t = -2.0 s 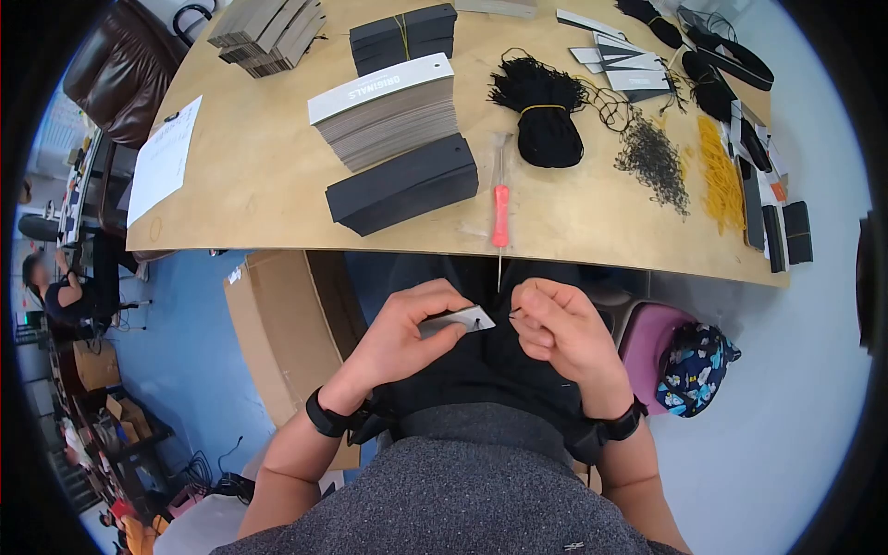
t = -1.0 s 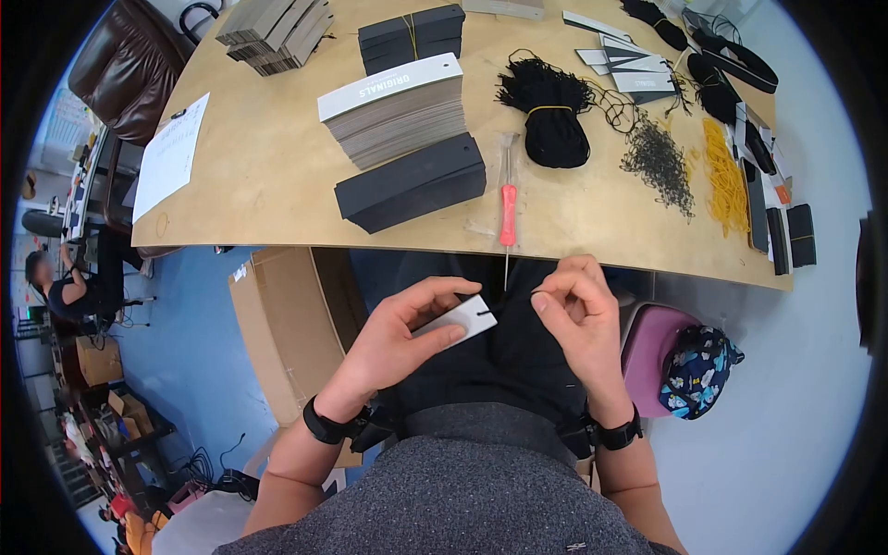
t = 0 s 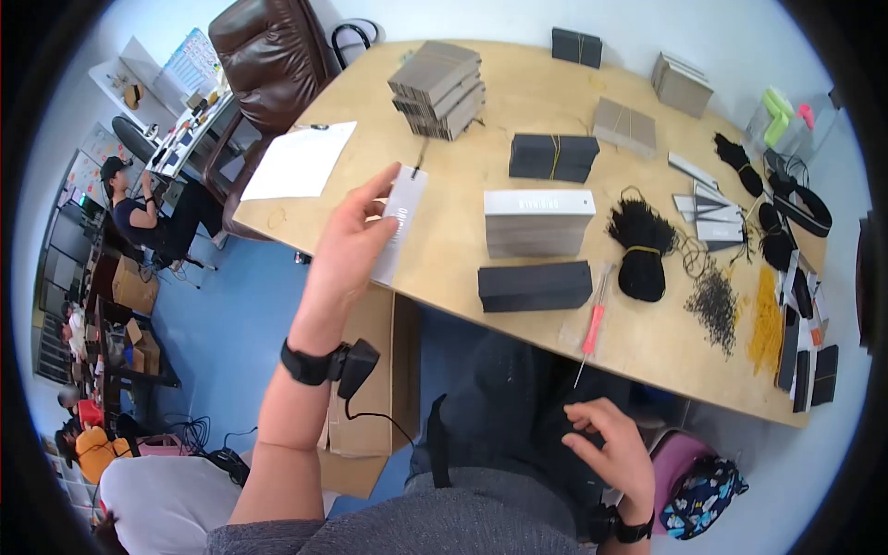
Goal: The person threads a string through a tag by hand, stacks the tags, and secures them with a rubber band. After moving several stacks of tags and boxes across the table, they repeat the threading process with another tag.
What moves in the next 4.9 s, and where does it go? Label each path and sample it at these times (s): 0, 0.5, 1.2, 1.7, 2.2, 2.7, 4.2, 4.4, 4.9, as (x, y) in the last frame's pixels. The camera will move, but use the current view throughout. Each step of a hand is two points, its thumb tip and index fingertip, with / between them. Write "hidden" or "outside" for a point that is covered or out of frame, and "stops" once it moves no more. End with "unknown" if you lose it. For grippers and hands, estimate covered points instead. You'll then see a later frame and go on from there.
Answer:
light grey hang tag: (397, 222) (423, 242) (420, 253) stops
black tag string: (422, 153) (459, 201) stops
black tag string: hidden hidden hidden hidden hidden (613, 355) (600, 385) (600, 384) (591, 383)
left hand: (397, 228)/(402, 173) (404, 238)/(403, 201) (452, 261)/(458, 263) (419, 282)/(430, 273) (506, 398)/(527, 392) (611, 332)/(627, 349) (589, 376)/(598, 380) (592, 380)/(600, 385) (587, 385)/(589, 381)
right hand: (567, 440)/(572, 410) (678, 349)/(680, 334) (667, 332)/(667, 325) (664, 332)/(665, 327) (650, 307)/(654, 305) (594, 410)/(599, 403) (614, 397)/(619, 390) (611, 394)/(616, 387) (675, 371)/(681, 357)

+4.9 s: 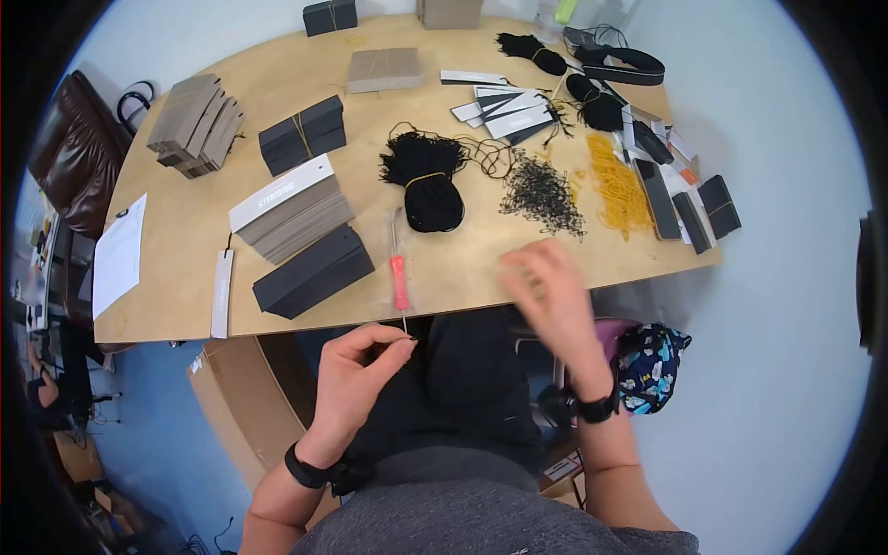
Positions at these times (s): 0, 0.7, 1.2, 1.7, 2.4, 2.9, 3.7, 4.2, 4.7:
black tag string: (412, 340) (406, 334) (403, 324) (406, 329) (394, 350) (409, 340) (404, 359) (401, 346) (398, 340)
left hand: (408, 345)/(409, 339) (397, 329)/(403, 323) (394, 328)/(401, 322) (395, 333)/(403, 325) (380, 351)/(388, 343) (394, 347)/(398, 338) (393, 356)/(403, 350) (391, 348)/(393, 342) (390, 343)/(396, 333)
right hand: (509, 282)/(509, 265) (495, 247)/(495, 242) (415, 311)/(423, 306) (419, 324)/(419, 306) (425, 320)/(426, 315) (415, 348)/(422, 339) (415, 354)/(401, 338) (416, 345)/(410, 334) (408, 343)/(409, 336)

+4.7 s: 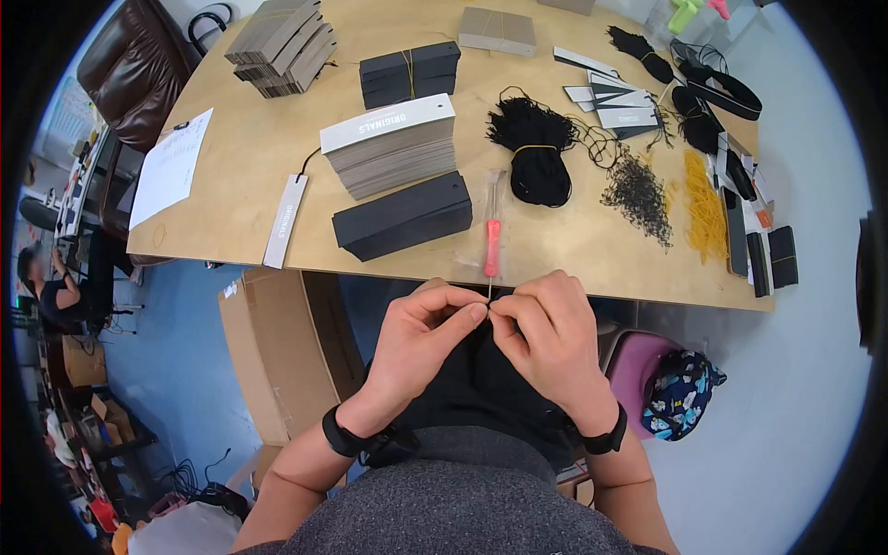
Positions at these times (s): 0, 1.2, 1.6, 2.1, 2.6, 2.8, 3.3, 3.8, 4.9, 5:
black tag string: (488, 309) (519, 315) (496, 321) (497, 359) (496, 369) (503, 369) (521, 356) (483, 338) (504, 310) (503, 316)
light grey hang tag: (387, 122) (387, 122) (387, 122) (389, 102) (407, 195) (401, 203) (466, 322) (468, 322) (468, 307) (468, 315)
left hand: (478, 311)/(486, 301) (452, 326)/(461, 304) (450, 293)/(467, 257) (409, 122)/(398, 86) (422, 206)/(417, 176) (419, 220)/(413, 176) (478, 333)/(479, 300) (485, 342)/(486, 324) (483, 320)/(488, 304) (474, 318)/(482, 303)
right hand: (499, 314)/(507, 308) (555, 317)/(557, 306) (505, 322)/(505, 321) (509, 355)/(516, 357) (503, 361)/(508, 361) (510, 361)/(515, 361) (530, 350)/(535, 351) (506, 339)/(509, 344) (520, 312)/(522, 318) (522, 319)/(522, 326)

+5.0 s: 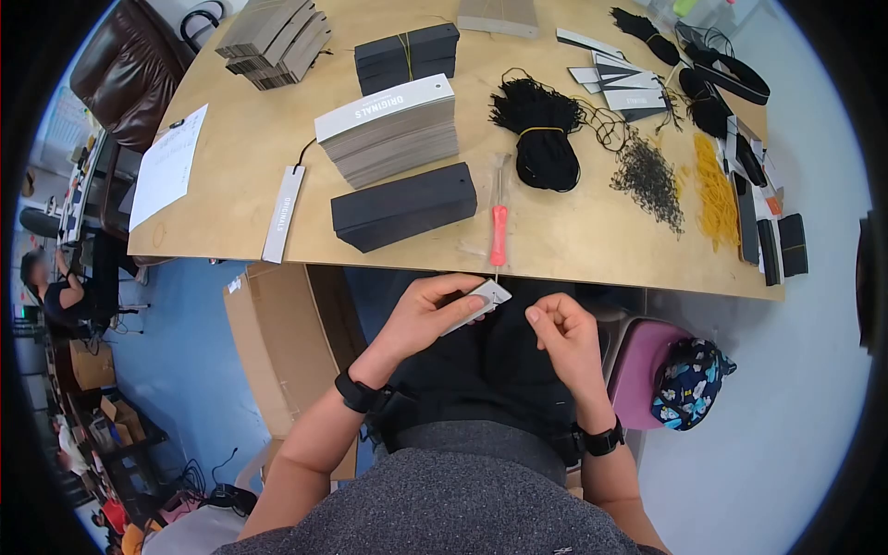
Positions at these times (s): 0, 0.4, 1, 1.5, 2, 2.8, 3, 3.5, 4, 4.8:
black tag string: (511, 307) (500, 343) (483, 344) (478, 341) (530, 321) (275, 120) (304, 151) stops
light grey hang tag: (475, 305) (468, 337) (458, 345) (460, 337) (454, 350) (270, 202) (287, 213) stops
black tag string: hidden hidden hidden hidden hidden hidden hidden hidden (544, 199) (500, 265)
left hand: (481, 308)/(489, 292) (473, 347)/(489, 334) (456, 351)/(478, 334) (462, 345)/(480, 324) (460, 354)/(478, 322) (261, 197)/(260, 154) (282, 207)/(281, 168) (426, 318)/(444, 303) (498, 287)/(516, 270) (491, 264)/(509, 268)
right hand: (530, 309)/(531, 316) (509, 343)/(502, 351) (504, 325)/(497, 333) (490, 358)/(493, 344) (577, 300)/(579, 304) (538, 351)/(519, 333) (546, 317)/(537, 303) (555, 203)/(561, 199) (552, 215)/(560, 214) (559, 291)/(568, 272)

